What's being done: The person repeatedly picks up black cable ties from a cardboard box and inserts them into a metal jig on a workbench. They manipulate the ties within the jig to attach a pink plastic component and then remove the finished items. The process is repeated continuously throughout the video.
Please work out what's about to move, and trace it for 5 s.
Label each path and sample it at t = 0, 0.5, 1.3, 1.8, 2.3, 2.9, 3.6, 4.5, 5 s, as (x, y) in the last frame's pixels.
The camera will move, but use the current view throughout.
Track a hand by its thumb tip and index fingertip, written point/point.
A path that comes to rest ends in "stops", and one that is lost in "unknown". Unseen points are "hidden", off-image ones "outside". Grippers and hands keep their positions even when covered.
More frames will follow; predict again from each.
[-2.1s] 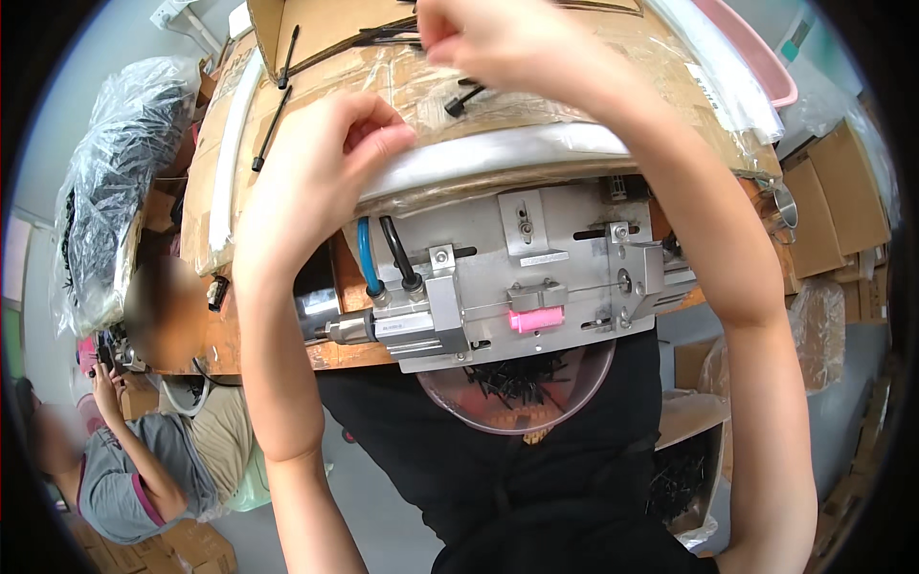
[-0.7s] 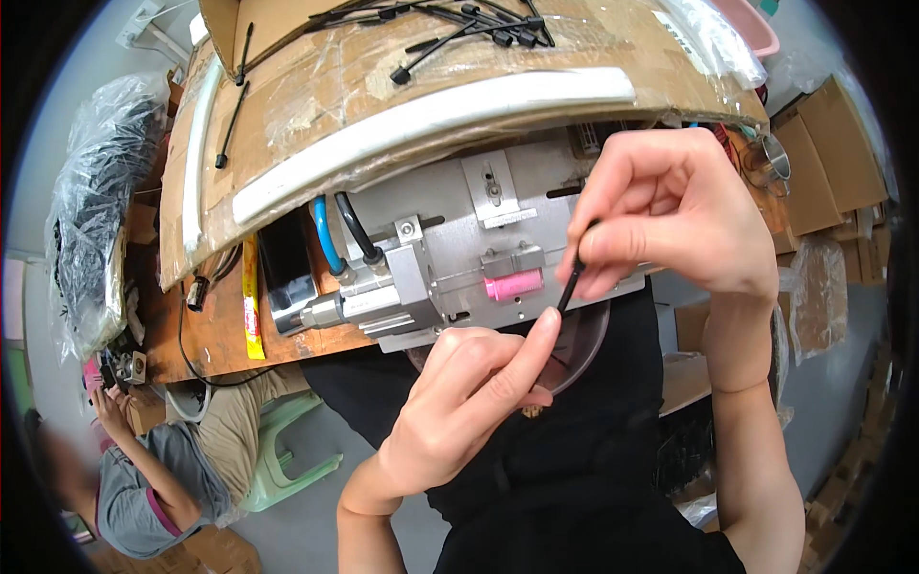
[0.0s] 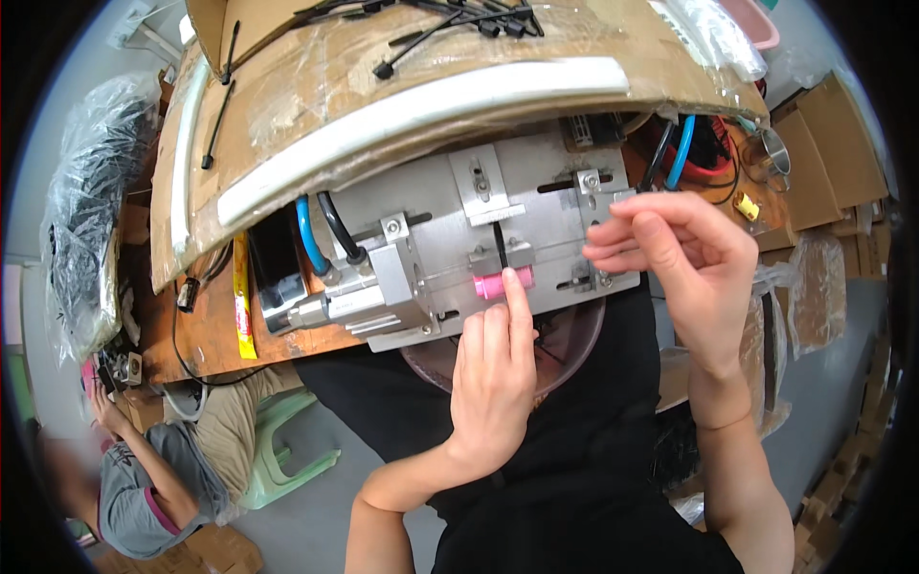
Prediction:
black plastic wand: hidden hidden (593, 37) (525, 192) (497, 249) (507, 265) (516, 311) (505, 262) (501, 248)
left hand: (522, 332)/(508, 272) (467, 217)/(471, 138) (582, 7)/(606, 9) (447, 246)/(436, 196) (429, 294)/(419, 261) (442, 307)/(431, 274) (463, 340)/(455, 301) (532, 396)/(532, 346) (513, 333)/(510, 272)
right hand: (633, 218)/(610, 207) outside (658, 14)/(653, 7) (627, 168)/(616, 135) (589, 214)/(584, 196) (603, 236)/(600, 214) (611, 277)/(615, 247) (609, 294)/(597, 241) (682, 235)/(673, 220)

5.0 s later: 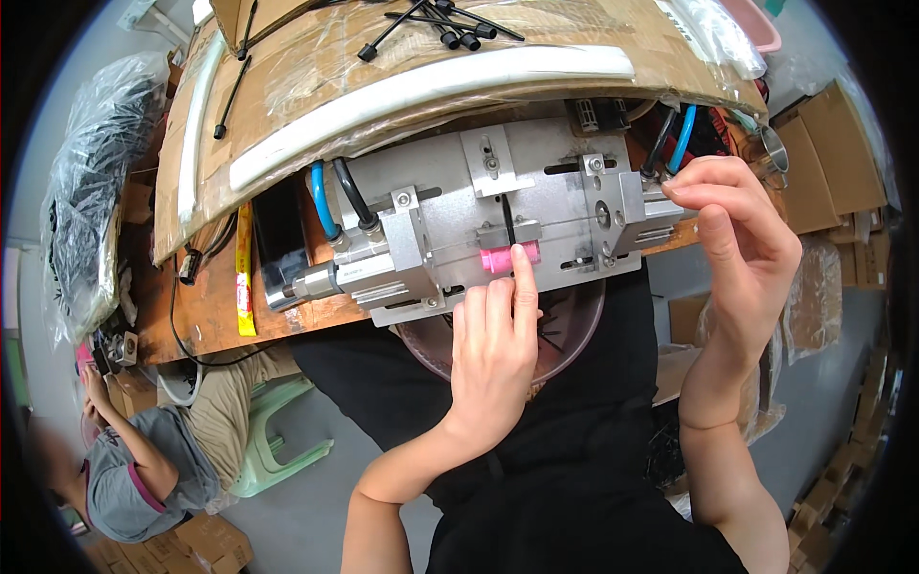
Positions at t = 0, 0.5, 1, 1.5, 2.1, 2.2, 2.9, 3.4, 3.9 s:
black plastic wand: (508, 222) (512, 259) hidden hidden hidden hidden hidden hidden hidden
black plastic wand: (233, 96) (233, 96) (310, 69) (453, 221) (499, 227) (507, 226) hidden hidden hidden
black plastic wand: hidden hidden outside (680, 5) (592, 210) (577, 238) (504, 265) hidden hidden
black plastic wand: hidden hidden hidden hidden hidden hidden hidden (339, 43) (325, 99)
black plastic wand: hidden hidden hidden hidden hidden hidden hidden (528, 31) (503, 23)
left hand: (516, 311)/(516, 248) (351, 189)/(358, 130) (285, 127)/(289, 108) (483, 317)/(464, 245) (516, 317)/(506, 247) (519, 326)/(508, 250) (350, 73)/(364, 26) (316, 46)/(323, 33) (330, 116)/(330, 99)
right hand: (684, 208)/(676, 195) (578, 79)/(578, 59) outside outside (614, 264)/(626, 214) (571, 305)/(579, 246) (565, 116)/(542, 77) (570, 6)/outside (561, 1)/outside

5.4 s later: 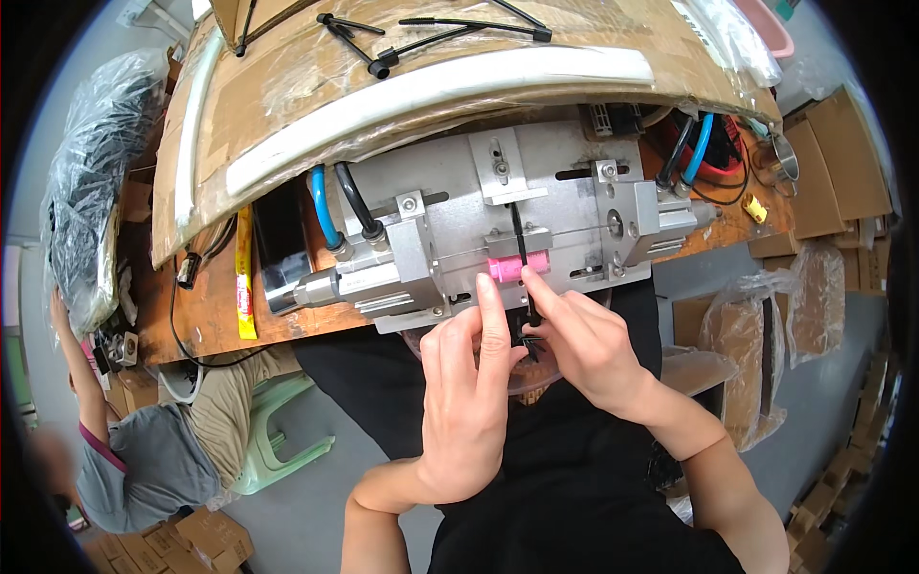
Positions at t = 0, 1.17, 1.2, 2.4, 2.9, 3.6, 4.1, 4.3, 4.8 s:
black plastic wand: (424, 44) (522, 231) (523, 231) hidden hidden hidden hidden hidden hidden
black plastic wand: (474, 24) (698, 53) (704, 61) hidden hidden hidden hidden hidden hidden
black plastic wand: (349, 40) (349, 40) (349, 40) hidden hidden (529, 90) (564, 233) (576, 256) (519, 230)
small black brush tip: (335, 19) (335, 19) (335, 19) hidden hidden (641, 82) (609, 165) (619, 193) hidden
left hand: (505, 356)/(492, 276) (526, 330)/(530, 262) (525, 328)/(531, 260) (392, 46)/(403, 37) (371, 50)/(383, 15) (503, 215)/(519, 123) (547, 328)/(560, 262) (547, 364)/(565, 287) (536, 326)/(528, 257)
right hand: (539, 330)/(528, 269) (710, 132)/(698, 94) (713, 152)/(707, 114) (348, 1)/(353, 2) (349, 26)/(345, 16) (635, 94)/(608, 77) (597, 159)/(580, 159) (595, 191)/(596, 189) (631, 200)/(611, 190)

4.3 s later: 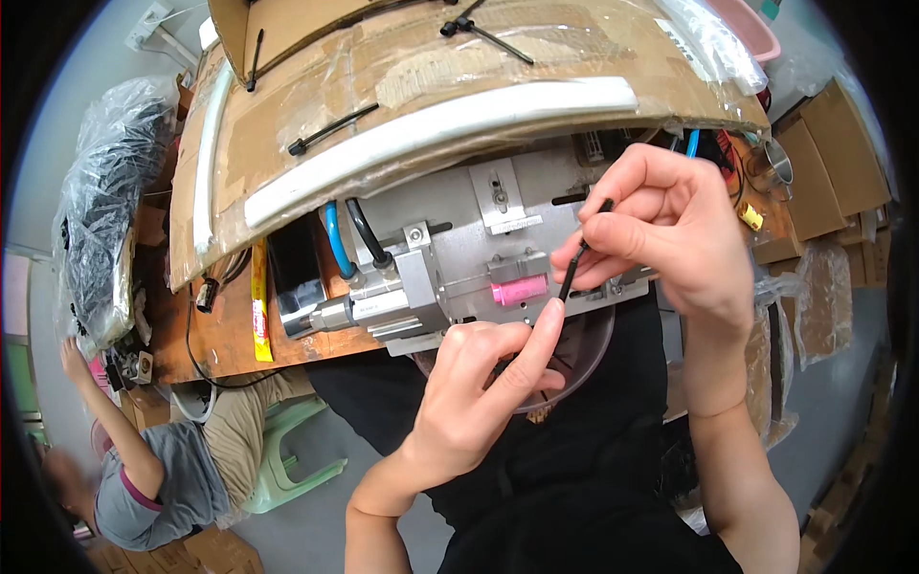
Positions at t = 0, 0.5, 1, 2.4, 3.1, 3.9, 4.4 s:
black plastic wand: (333, 128) (333, 128) (333, 128) (324, 145) (537, 232) (554, 312) (560, 322)
black plastic wand: (569, 277) (517, 255) (507, 258) hidden hidden hidden hidden
small black brush tip: hidden hidden hidden outside (560, 181) (582, 246) (582, 272)
left hand: (548, 379)/(558, 306) (539, 344)/(527, 279) (542, 356)/(526, 280) (311, 187)/(311, 162) (499, 324)/(537, 264) (523, 397)/(549, 346) (526, 404)/(554, 355)
right hand: (580, 217)/(582, 215) (618, 221)/(599, 212) (539, 82)/(527, 63) outside (576, 155)/(562, 150) (578, 209)/(579, 200) (585, 253)/(595, 239)

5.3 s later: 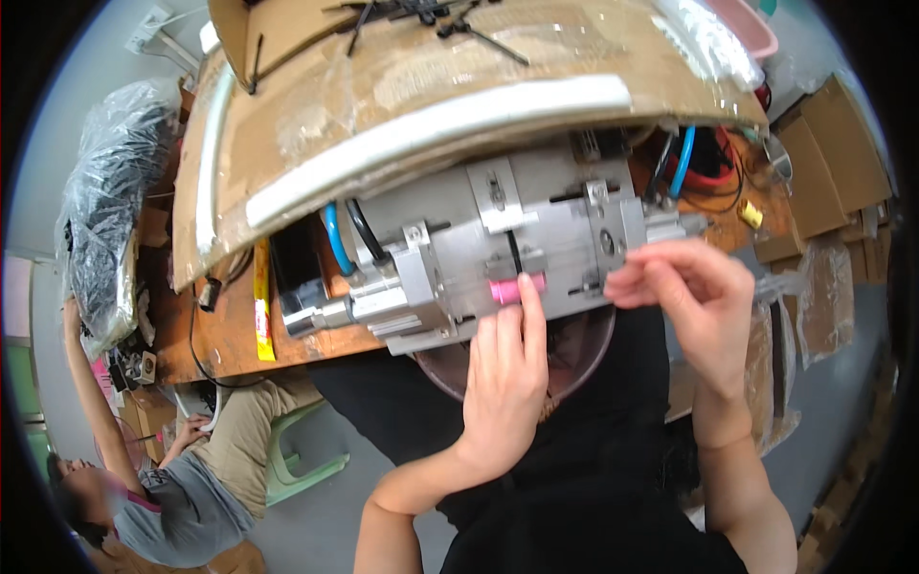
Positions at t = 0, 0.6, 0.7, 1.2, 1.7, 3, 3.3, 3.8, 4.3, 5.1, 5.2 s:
black plastic wand: hidden hidden hidden (356, 60) (373, 96) hidden hidden hidden hidden hidden hidden
black plastic wand: hidden hidden hidden (507, 26) outside (519, 264) hidden hidden hidden hidden hidden
black plastic wand: hidden hidden hidden hidden hidden hidden hidden (368, 118) (388, 94) (288, 139) (283, 145)
black plastic wand: hidden hidden hidden hidden hidden hidden hidden (566, 0) (513, 83) (333, 92) (335, 116)
left hand: (518, 348)/(523, 279) (353, 5)/outside (355, 22)/(365, 2) (340, 69)/(345, 54) (353, 174)/(358, 135) (496, 368)/(478, 298) (398, 73)/(420, 39) (351, 120)/(358, 102) (374, 96)/(380, 79) (313, 188)/(304, 165) (324, 210)/(309, 176)
right hand: (642, 266)/(625, 256) outside (475, 8)/(465, 4) (556, 28)/(555, 21) (588, 25)/(579, 4) (531, 347)/(521, 290) (548, 94)/(541, 64) (592, 30)/(582, 13) (557, 104)/(547, 79) (376, 93)/(375, 88) (371, 92)/(364, 84)

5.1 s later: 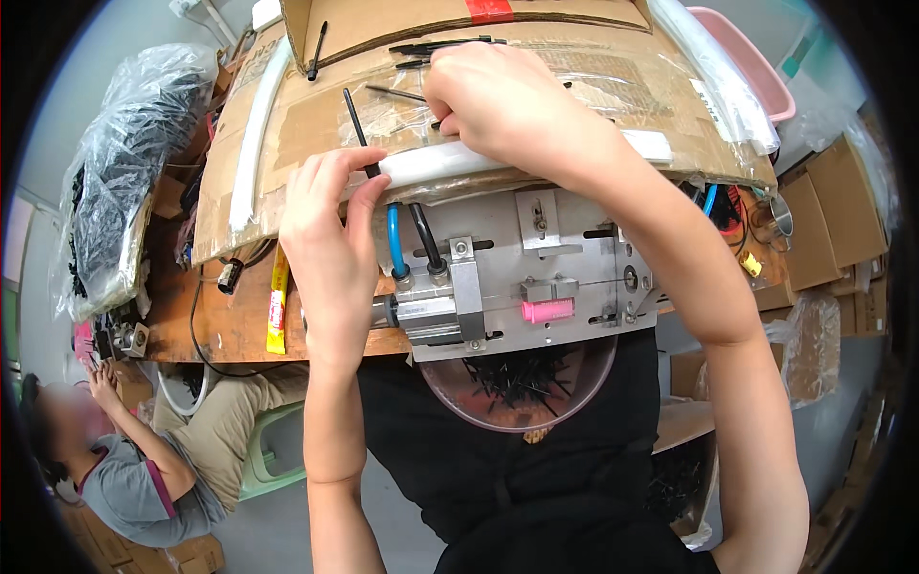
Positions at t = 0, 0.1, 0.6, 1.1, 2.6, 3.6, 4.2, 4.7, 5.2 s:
black plastic wand: (358, 129) (356, 133) (577, 267) (604, 321) hidden hidden hidden hidden hidden
black plastic wand: (398, 93) (395, 117) (395, 117) (395, 117) (395, 117) (395, 117) (466, 88) (427, 130) (407, 133)
small black brush tip: hidden (433, 114) (611, 232) (632, 283) hidden hidden hidden hidden hidden
black plastic wand: hidden hidden hidden hidden (478, 199) (537, 292) hidden hidden hidden
black wand with brush tip: hidden hidden hidden hidden hidden (548, 290) (630, 352) (615, 350) (570, 366)
left hand: (373, 183)/(371, 157) (383, 206)/(379, 170) (532, 340)/(577, 292) (557, 401)/(598, 348) (500, 303)/(512, 253) (525, 386)/(525, 315) (466, 93)/(474, 72) (415, 127)/(412, 118) (589, 429)/(584, 402)
right hand: (450, 104)/(449, 99) (452, 103)/(445, 94) (629, 208)/(611, 202) (629, 271)/(618, 264) (597, 24)/(580, 10) (550, 367)/(550, 312) (579, 457)/(592, 425) (597, 481)/(604, 446) (570, 471)/(569, 447)

